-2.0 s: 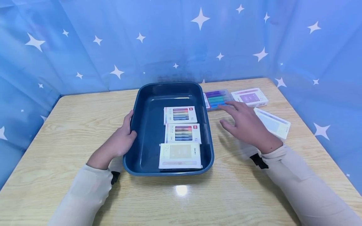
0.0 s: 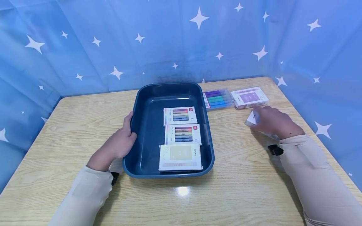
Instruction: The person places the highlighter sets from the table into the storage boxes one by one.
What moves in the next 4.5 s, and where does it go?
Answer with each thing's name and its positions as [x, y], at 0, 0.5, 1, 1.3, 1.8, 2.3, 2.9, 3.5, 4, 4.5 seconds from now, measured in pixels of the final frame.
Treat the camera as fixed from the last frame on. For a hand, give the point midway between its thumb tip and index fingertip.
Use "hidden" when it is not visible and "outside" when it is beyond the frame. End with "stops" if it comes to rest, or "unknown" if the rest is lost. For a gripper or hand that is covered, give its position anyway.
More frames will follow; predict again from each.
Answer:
white highlighter box with pale blue panel: [267, 125] [263, 126] [257, 126] [255, 125] [247, 122] [242, 121] [235, 120] [228, 121] [226, 124] [224, 126]
right hand: [256, 117] [252, 119] [243, 118] [244, 116] [239, 112] [236, 110] [228, 112] [223, 118] [219, 120] [216, 121]

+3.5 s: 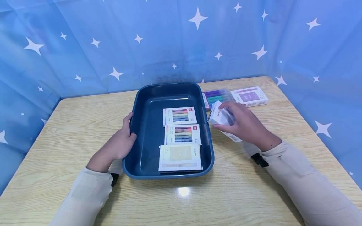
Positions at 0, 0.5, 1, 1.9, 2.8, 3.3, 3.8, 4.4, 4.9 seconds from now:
white highlighter box with pale blue panel: [227, 121] [225, 124] [224, 126] [224, 125] [223, 122] [220, 118] [215, 115] [210, 113] [206, 110]
right hand: [222, 118] [219, 120] [216, 121] [216, 122] [215, 120] [209, 118] [205, 115] [199, 113] [193, 111]

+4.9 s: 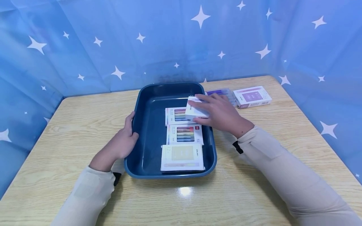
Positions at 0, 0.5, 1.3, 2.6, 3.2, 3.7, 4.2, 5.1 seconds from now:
white highlighter box with pale blue panel: [208, 110] [205, 109] [199, 109] [196, 108] [195, 107] [192, 107] [190, 107] [185, 106]
right hand: [195, 111] [193, 110] [189, 111] [186, 109] [186, 109] [184, 109] [182, 109] [179, 112]

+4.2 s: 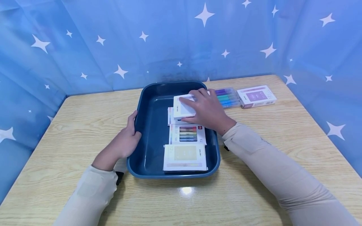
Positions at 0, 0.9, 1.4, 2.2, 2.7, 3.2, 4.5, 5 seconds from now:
white highlighter box with pale blue panel: [193, 106] [189, 105] [189, 108] [190, 111] [190, 111] stops
right hand: [185, 109] [182, 111] [181, 112] [183, 113] [183, 114] [184, 115] [211, 107] [229, 102]

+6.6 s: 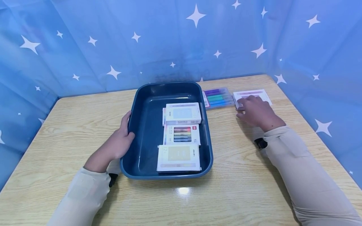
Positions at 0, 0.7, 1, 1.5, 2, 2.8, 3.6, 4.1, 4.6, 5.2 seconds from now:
white highlighter box with purple panel: [252, 99] [253, 103] [253, 103] [254, 104] [255, 107] [253, 113] [248, 119] [245, 121] stops
right hand: [242, 110] [245, 108] [246, 108] [246, 109] [246, 112] [246, 116] [241, 120] [240, 123] [238, 123] [237, 123]

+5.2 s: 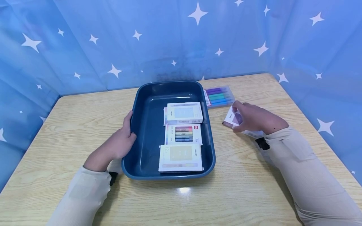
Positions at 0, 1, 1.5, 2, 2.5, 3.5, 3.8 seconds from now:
white highlighter box with purple panel: [244, 121] [243, 121] [240, 120] [236, 115] [233, 112] [223, 107] [218, 113]
right hand: [238, 122] [237, 122] [234, 120] [231, 113] [229, 110] [220, 109] [215, 113]

